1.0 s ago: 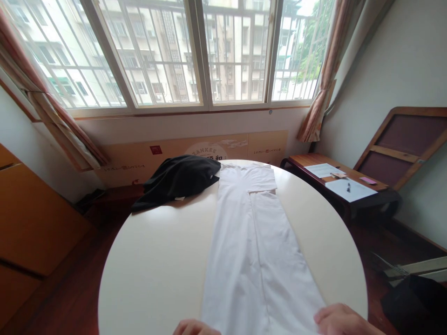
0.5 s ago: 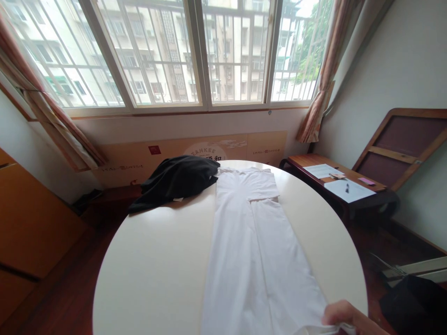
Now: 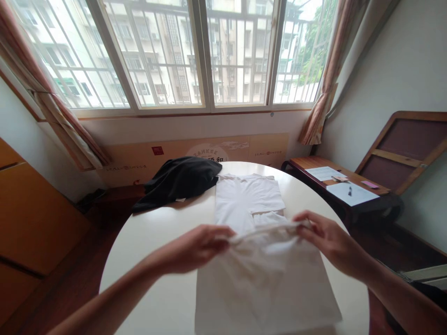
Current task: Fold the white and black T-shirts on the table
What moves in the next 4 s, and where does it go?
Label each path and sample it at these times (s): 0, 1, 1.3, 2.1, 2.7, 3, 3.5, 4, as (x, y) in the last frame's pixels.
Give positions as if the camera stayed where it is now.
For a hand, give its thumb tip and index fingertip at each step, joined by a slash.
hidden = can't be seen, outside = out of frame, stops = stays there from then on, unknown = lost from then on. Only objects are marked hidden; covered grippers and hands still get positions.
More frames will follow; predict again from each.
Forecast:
white T-shirt: (260, 251) (249, 209) (248, 209) (251, 213) (251, 213) (252, 214) (250, 216) (251, 212)
left hand: (229, 246)/(233, 250) (227, 188)/(223, 187) (229, 180)/(226, 177) (233, 207)/(225, 200) (226, 216)/(218, 211) (229, 235)/(233, 220) (228, 243)/(231, 248) (225, 238)/(222, 240)
right hand: (295, 227)/(291, 227) (251, 205)/(256, 194) (251, 210)/(253, 197) (245, 190)/(251, 181) (243, 187)/(251, 182) (243, 186)/(256, 181) (229, 188)/(233, 180) (281, 216)/(287, 220)

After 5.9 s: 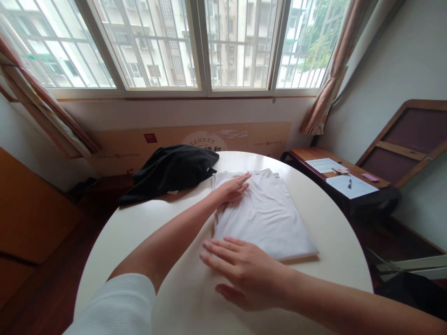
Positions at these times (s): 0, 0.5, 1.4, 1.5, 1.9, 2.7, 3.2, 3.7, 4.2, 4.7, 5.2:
white T-shirt: (260, 214) (259, 218) (263, 215) (271, 214) (272, 217) (269, 208) (248, 222) (239, 225) (244, 223) (236, 221) (239, 218)
left hand: (246, 186)/(249, 177) (219, 194)/(217, 201) (229, 177)/(228, 169) (251, 188)/(252, 178) (287, 192)/(285, 180) (248, 170)/(246, 161) (240, 244)/(227, 216) (213, 231)/(203, 215) (237, 254)/(234, 223) (261, 319)/(252, 256) (249, 290)/(252, 256)
right hand: (217, 296)/(204, 260) (240, 266)/(237, 275) (224, 281)/(220, 234) (219, 293)/(213, 241) outside/(190, 299) (240, 243)/(238, 218) (271, 208)/(278, 197) (243, 197)/(250, 186) (258, 181)/(264, 175) (240, 176)/(244, 168) (210, 185)/(216, 175)

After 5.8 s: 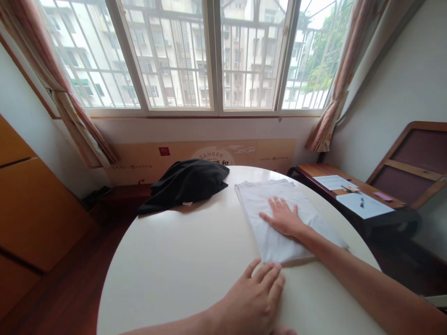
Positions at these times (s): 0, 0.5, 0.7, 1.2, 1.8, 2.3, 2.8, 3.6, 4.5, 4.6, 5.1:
white T-shirt: (285, 220) (300, 208) (302, 207) (306, 204) stops
black T-shirt with pink lettering: (186, 183) (186, 183) (186, 183) (186, 183) (195, 181) (238, 190) (272, 236) (265, 232) (248, 223) (242, 219) (228, 209)
left hand: outside/(285, 278) (295, 323)/(285, 281) (294, 322)/(284, 283) (246, 239)/(249, 229) (191, 183)/(193, 176) (236, 143)/(230, 157) (212, 184)/(208, 189) (204, 167)/(205, 171) (150, 147)/(156, 151) (148, 153)/(155, 155) (199, 181)/(194, 186)
right hand: (261, 213)/(269, 200) (275, 201)/(281, 192) unknown

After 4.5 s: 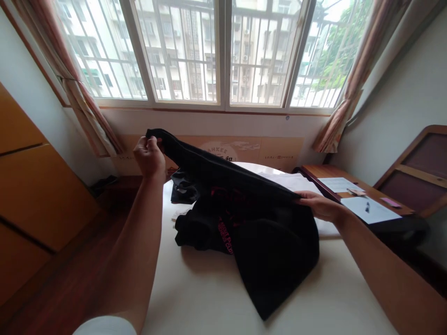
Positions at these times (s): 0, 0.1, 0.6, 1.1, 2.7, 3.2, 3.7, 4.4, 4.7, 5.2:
black T-shirt with pink lettering: (248, 219) (241, 214) (227, 204) (241, 205) (243, 200) (232, 210) (248, 244) (239, 242) (239, 241) (240, 230)
crumpled white cloth: (175, 221) (175, 221) (175, 221) (175, 221) (175, 221) (175, 221) (175, 221) (164, 204) stops
left hand: (154, 138)/(160, 142) (152, 143)/(158, 146) (201, 175)/(196, 179) (214, 205)/(206, 202) (180, 166)/(184, 163) (167, 191)/(170, 190) (170, 237)/(166, 234) (161, 203)/(158, 205) (175, 178)/(175, 172) (197, 156)/(196, 155)
right hand: (291, 202)/(285, 203) (281, 181)/(281, 183) (260, 222)/(250, 207) (318, 187)/(320, 178) (290, 228)/(288, 236) (335, 219)/(330, 219) (323, 237)/(314, 239) (280, 222)/(276, 207) (278, 188)/(278, 187) (289, 176)/(286, 174)

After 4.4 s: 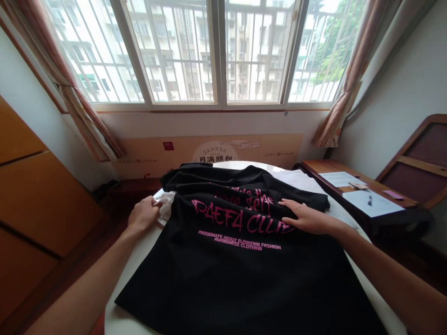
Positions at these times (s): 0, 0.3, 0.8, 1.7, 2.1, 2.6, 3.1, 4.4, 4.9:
black T-shirt with pink lettering: (241, 242) (240, 240) (242, 229) (240, 229) (240, 226) stops
left hand: (162, 206)/(159, 208) (175, 180)/(174, 174) (196, 157)/(195, 156) (217, 168)/(217, 167) (216, 154)/(216, 154) (220, 166)/(216, 167) (183, 164)/(183, 171) (229, 167)/(224, 164) (229, 167)/(224, 164)
right hand: (282, 220)/(277, 205) (278, 186)/(278, 184) (289, 173)/(286, 171) (254, 173)/(254, 171) (259, 159)/(259, 160) (250, 169)/(252, 168) (251, 171)/(254, 168) (252, 168)/(255, 164) (289, 173)/(289, 170)

